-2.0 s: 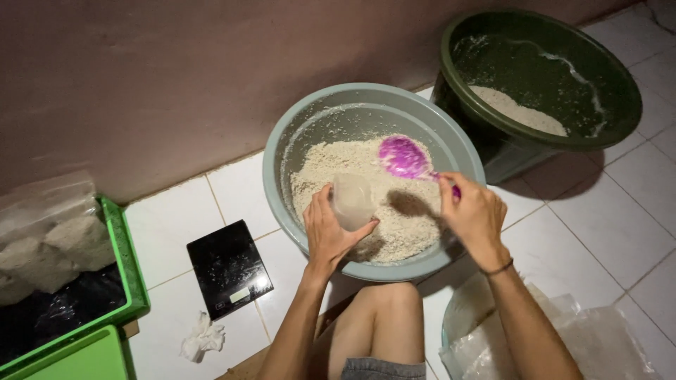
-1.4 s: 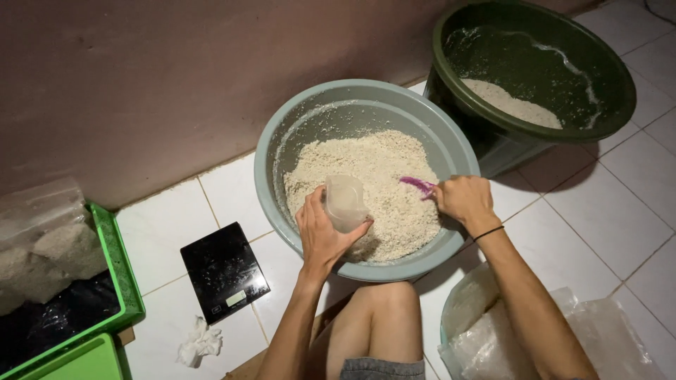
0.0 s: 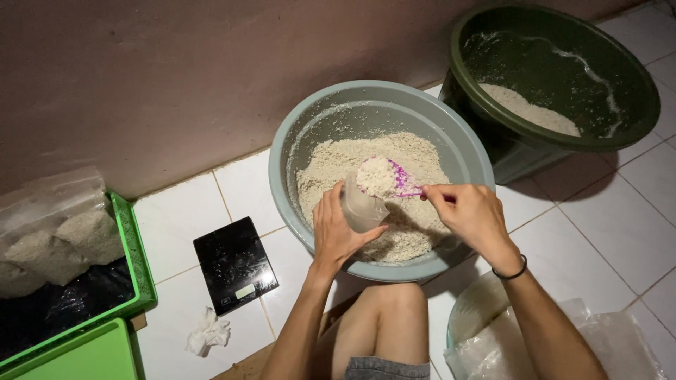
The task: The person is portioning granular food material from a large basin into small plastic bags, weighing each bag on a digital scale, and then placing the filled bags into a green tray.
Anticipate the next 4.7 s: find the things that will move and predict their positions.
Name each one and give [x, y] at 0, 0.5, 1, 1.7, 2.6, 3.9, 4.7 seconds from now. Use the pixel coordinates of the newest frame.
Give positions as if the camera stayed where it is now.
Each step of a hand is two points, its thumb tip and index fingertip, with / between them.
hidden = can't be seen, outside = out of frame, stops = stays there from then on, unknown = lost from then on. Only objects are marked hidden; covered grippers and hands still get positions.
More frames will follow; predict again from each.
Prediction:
purple plastic scoop: [401, 184] [399, 182] [400, 183] [394, 186] [439, 187] [446, 195] [414, 181]
right hand: [425, 189]/[423, 199] [422, 194]/[423, 192] [421, 195]/[421, 193] [417, 201]/[420, 197] [453, 192]/[464, 198] [464, 202]/[470, 211] [436, 188]/[434, 195]

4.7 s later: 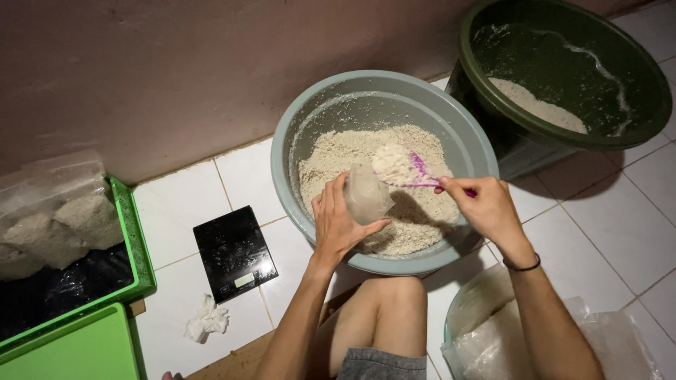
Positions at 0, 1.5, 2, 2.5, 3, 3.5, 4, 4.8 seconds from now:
purple plastic scoop: [419, 174] [400, 178] [426, 183] [448, 173] [439, 198] [450, 194] [426, 168] [403, 179]
right hand: [442, 182]/[439, 189] [432, 202]/[435, 198] [437, 191]/[440, 193] [467, 179]/[476, 185] [452, 201]/[459, 208] [463, 199]/[466, 211] [448, 176]/[447, 184] [427, 191]/[428, 189]

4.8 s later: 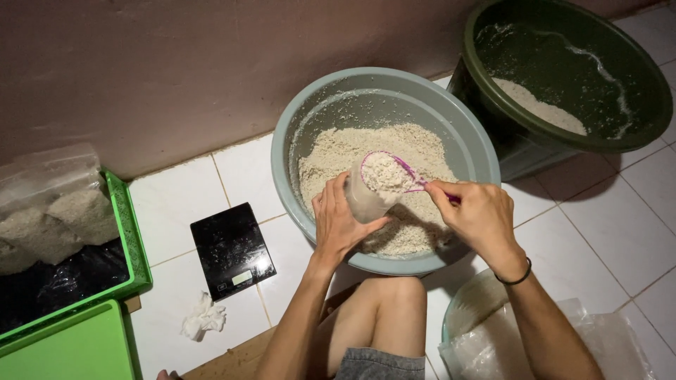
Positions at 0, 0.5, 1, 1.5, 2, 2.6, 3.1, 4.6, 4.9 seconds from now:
purple plastic scoop: [406, 177] [405, 177] [403, 175] [403, 180] [424, 183] [424, 202] [468, 197] [444, 179] [431, 189]
left hand: [387, 223]/[348, 172] [386, 223]/[349, 173] [385, 222]/[350, 172] [387, 222]/[350, 171] [384, 227]/[350, 167] [382, 226]/[350, 168] [363, 226]/[349, 154] [378, 221]/[344, 181] [389, 226]/[356, 179]
right hand: [430, 190]/[431, 188] [429, 191]/[429, 186] [430, 191]/[430, 186] [428, 197]/[430, 193] [438, 197]/[442, 199] [439, 202]/[444, 204] [400, 193]/[399, 188] [470, 176]/[471, 184] [448, 193]/[456, 199]

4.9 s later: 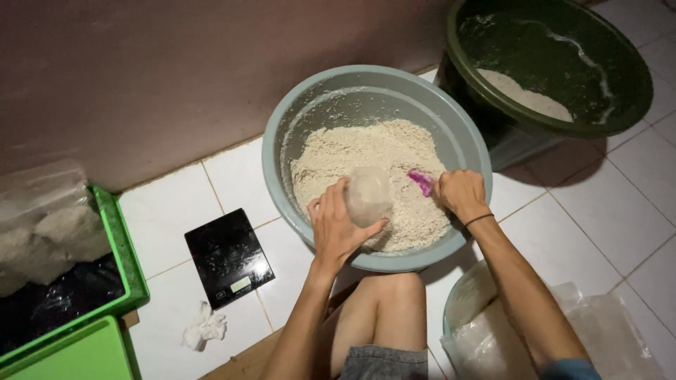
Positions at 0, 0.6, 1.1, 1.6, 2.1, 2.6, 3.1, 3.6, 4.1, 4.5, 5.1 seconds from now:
purple plastic scoop: [423, 184] [429, 193] [428, 163] [408, 174] [405, 174] [397, 175] [431, 154] [419, 188] [392, 182] [439, 176] [425, 188]
right hand: [439, 186]/[448, 192] [443, 191]/[446, 206] [449, 169]/[450, 186] [429, 181]/[430, 191] [425, 187]/[431, 186] [420, 192]/[426, 188] [454, 166]/[454, 174] [434, 195]/[445, 198] [406, 179]/[415, 184] [464, 188]/[468, 178] [445, 195]/[455, 200]

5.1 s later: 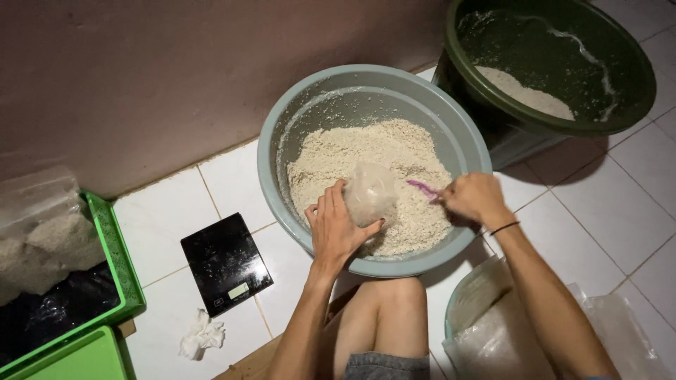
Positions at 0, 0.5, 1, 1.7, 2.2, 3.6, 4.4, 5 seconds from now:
purple plastic scoop: [425, 190] [436, 181] [422, 164] [402, 180] [401, 180] [400, 189] [428, 191] [430, 184]
right hand: [446, 197]/[456, 202] [454, 186]/[459, 198] [448, 178]/[445, 185] [425, 195]/[430, 194] [432, 200]/[435, 198] [414, 199]/[414, 194] [448, 196]/[458, 204] [449, 189]/[448, 202]

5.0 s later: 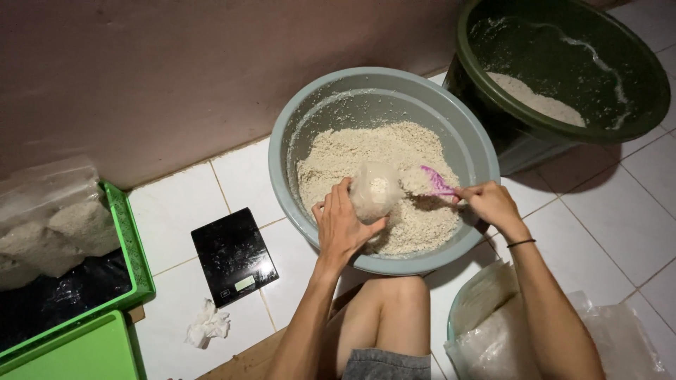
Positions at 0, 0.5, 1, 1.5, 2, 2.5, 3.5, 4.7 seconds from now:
purple plastic scoop: [437, 185] [416, 171] [409, 174] [432, 162] [443, 198] stops
small clear plastic bag: [375, 191] [375, 191] [374, 191] [376, 190] [379, 195] [356, 204] [349, 200] [209, 249]
left hand: [384, 225]/[350, 181] [383, 225]/[351, 180] [384, 224]/[350, 180] [384, 225]/[350, 180] [387, 212]/[357, 185] [333, 178]/[333, 175] [328, 193]/[328, 189] [189, 258]/[190, 253]
right hand: [456, 190]/[455, 203] [437, 184]/[434, 191] [432, 193]/[435, 189] [457, 186]/[461, 184] [395, 218]/[396, 207] [378, 199]/[380, 197] [373, 194]/[375, 192] [236, 232]/[229, 233]

